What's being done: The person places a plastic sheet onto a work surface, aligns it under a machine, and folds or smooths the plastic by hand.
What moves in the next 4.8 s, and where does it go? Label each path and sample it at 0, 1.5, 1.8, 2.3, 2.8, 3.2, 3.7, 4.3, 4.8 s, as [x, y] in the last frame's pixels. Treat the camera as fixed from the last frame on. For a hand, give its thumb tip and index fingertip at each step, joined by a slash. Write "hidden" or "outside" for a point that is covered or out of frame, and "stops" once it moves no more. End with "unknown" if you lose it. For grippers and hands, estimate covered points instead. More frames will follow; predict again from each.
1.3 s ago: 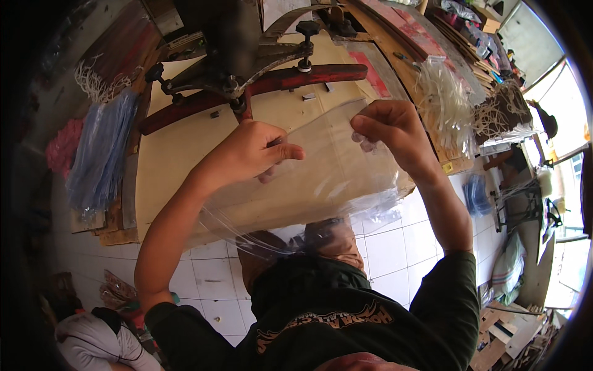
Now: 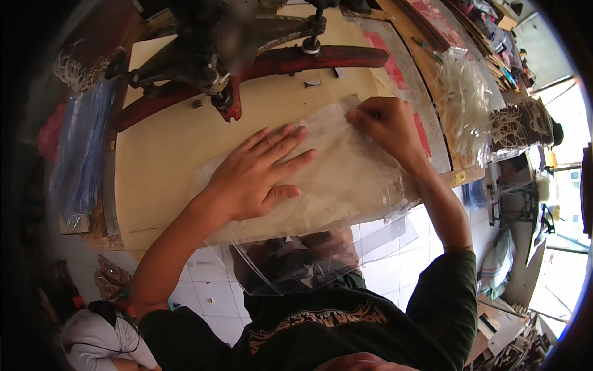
clear plastic bag with handles: [315, 195] [302, 202] [298, 216] [316, 194] [315, 187] [310, 184] [304, 187] [314, 207] [305, 204]
left hand: [299, 195]/[311, 152] [286, 176]/[314, 150] [287, 174]/[315, 150] [282, 175]/[309, 149] [282, 181]/[307, 153] [286, 186]/[310, 157] [283, 191]/[300, 151] [271, 187]/[288, 150] [262, 188]/[280, 153]
right hand: [353, 117]/[360, 116] [394, 212]/[393, 185] [397, 222]/[390, 190] [394, 186]/[398, 151] [327, 194]/[319, 132] [315, 179]/[308, 121] [323, 174]/[310, 126] [322, 182]/[285, 137] [332, 162]/[307, 143]

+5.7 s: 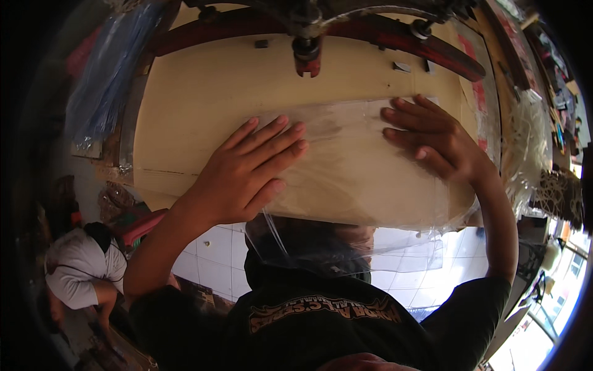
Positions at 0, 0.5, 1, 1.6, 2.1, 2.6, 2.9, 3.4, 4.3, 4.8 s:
clear plastic bag with handles: [347, 190] [356, 192] [355, 191] [365, 181] [363, 184] [353, 176] [358, 175] [360, 175] [325, 213] [321, 204]
left hand: [277, 183]/[299, 145] [296, 169]/[299, 150] [308, 167]/[338, 138] [308, 167]/[343, 142] [309, 168]/[343, 142] [312, 153]/[344, 130] [313, 149]/[347, 128] [351, 146]/[378, 102] [157, 124]/[169, 115] [184, 127]/[193, 124]
right hand: [414, 156]/[393, 134] [387, 144]/[398, 128] [366, 151]/[371, 130] [367, 165]/[368, 142] [368, 159]/[374, 144] [400, 112]/[412, 86] [412, 94]/[417, 76] [453, 103]/[467, 65] [472, 279]/[479, 144] [471, 181]/[471, 155]

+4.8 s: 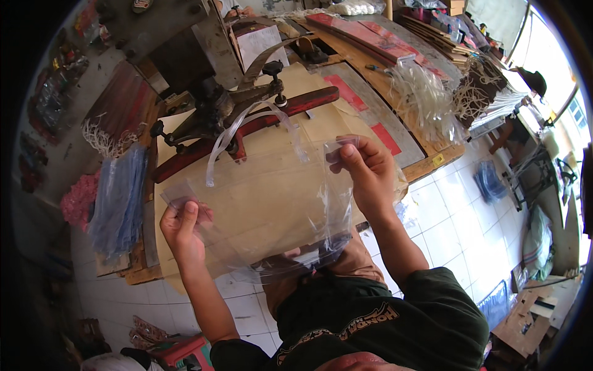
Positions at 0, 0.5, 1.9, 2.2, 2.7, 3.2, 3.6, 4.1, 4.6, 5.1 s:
clear plastic bag with handles: [269, 213] [271, 217] [282, 220] [283, 224] [279, 226] [280, 218] [281, 218] [284, 223] [294, 216] [302, 231]
left hand: [189, 201]/[194, 203] [194, 205]/[197, 205] [207, 235]/[207, 232] [204, 233]/[205, 231] [204, 224]/[206, 221] [200, 227]/[199, 217] [201, 229]/[202, 221] [195, 227]/[204, 229] [211, 208]/[220, 205] [230, 199]/[228, 203]
right hand: [343, 147]/[338, 137] [343, 161]/[349, 137] [342, 175]/[340, 158] [343, 175]/[343, 162] [339, 163]/[343, 146] [347, 160]/[362, 139] [349, 167]/[363, 146] [362, 155]/[361, 148] [367, 143]/[363, 141] [340, 149]/[341, 145]

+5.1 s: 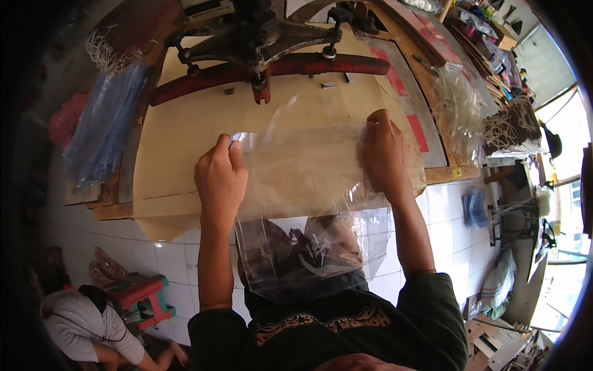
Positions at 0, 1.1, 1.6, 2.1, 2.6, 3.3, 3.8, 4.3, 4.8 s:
clear plastic bag with handles: [304, 199] [303, 180] [399, 200] [426, 238] [402, 231] [389, 208] stops
left hand: [236, 142]/[231, 147] [217, 151]/[219, 148] [305, 165]/[309, 168] [413, 249]/[419, 225] [346, 186]/[370, 169] [334, 189]/[362, 172] [338, 208]/[367, 183] [330, 210]/[346, 180] [337, 210]/[349, 183]
right hand: [372, 126]/[374, 123] [381, 137]/[382, 123] [444, 283]/[430, 249] [408, 281]/[415, 270] [403, 240]/[403, 238] [405, 215]/[401, 214] [359, 266]/[356, 266] [382, 232]/[388, 230] [462, 146]/[468, 139]

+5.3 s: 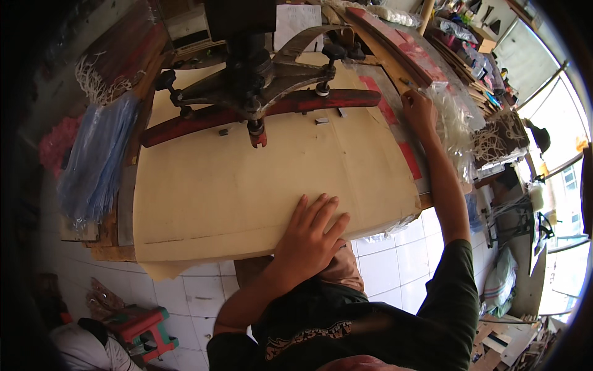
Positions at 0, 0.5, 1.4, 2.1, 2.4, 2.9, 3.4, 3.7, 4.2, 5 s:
left hand: [342, 243]/[346, 216] [343, 220]/[354, 200] [339, 217]/[339, 205] [342, 222]/[341, 204] [341, 220]/[343, 203] [347, 219]/[349, 203] [350, 220]/[356, 200] [351, 222]/[355, 200] [347, 216]/[349, 198] [338, 209]/[345, 194]
right hand: [405, 97]/[405, 95] [404, 95]/[412, 89] [394, 100]/[401, 91] [390, 103]/[396, 92] [387, 101]/[395, 88] [386, 107]/[391, 94] [390, 105]/[401, 94] [390, 109]/[396, 99] [390, 108]/[394, 105] [392, 107]/[394, 106]

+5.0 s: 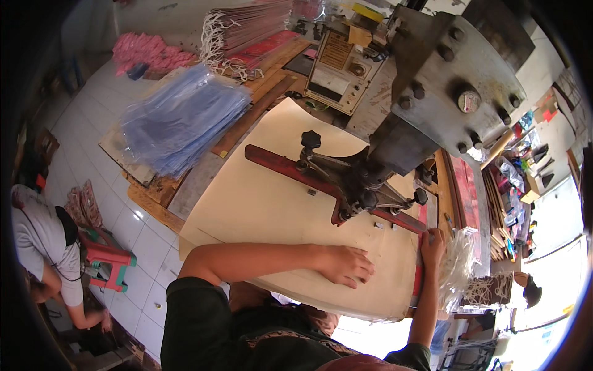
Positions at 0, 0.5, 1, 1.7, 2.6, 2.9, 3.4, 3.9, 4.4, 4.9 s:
clear bluish plastic sheet: hidden hidden hidden [191, 115] [190, 116] [192, 112] [184, 99] [183, 107] [124, 57] [125, 39]
clear bluish plastic sheet: hidden hidden hidden hidden hidden hidden [183, 116] [187, 128] [198, 147] [184, 130]
left hand: [353, 288]/[363, 281] [355, 289]/[363, 282] [351, 293]/[353, 288] [171, 142]/[167, 137] [163, 151]/[162, 146] [166, 104]/[164, 108] [154, 65]/[152, 68] [146, 85]/[146, 88] [75, 47]/[79, 46] [77, 70]/[77, 71]
right hand: [427, 232]/[429, 232] [429, 233]/[430, 232] [428, 231]/[429, 230] [431, 233]/[432, 231] [437, 232]/[438, 227] [316, 283]/[315, 279] [238, 189]/[235, 177] [218, 127]/[216, 139] [216, 155]/[213, 150] [199, 133]/[199, 129]

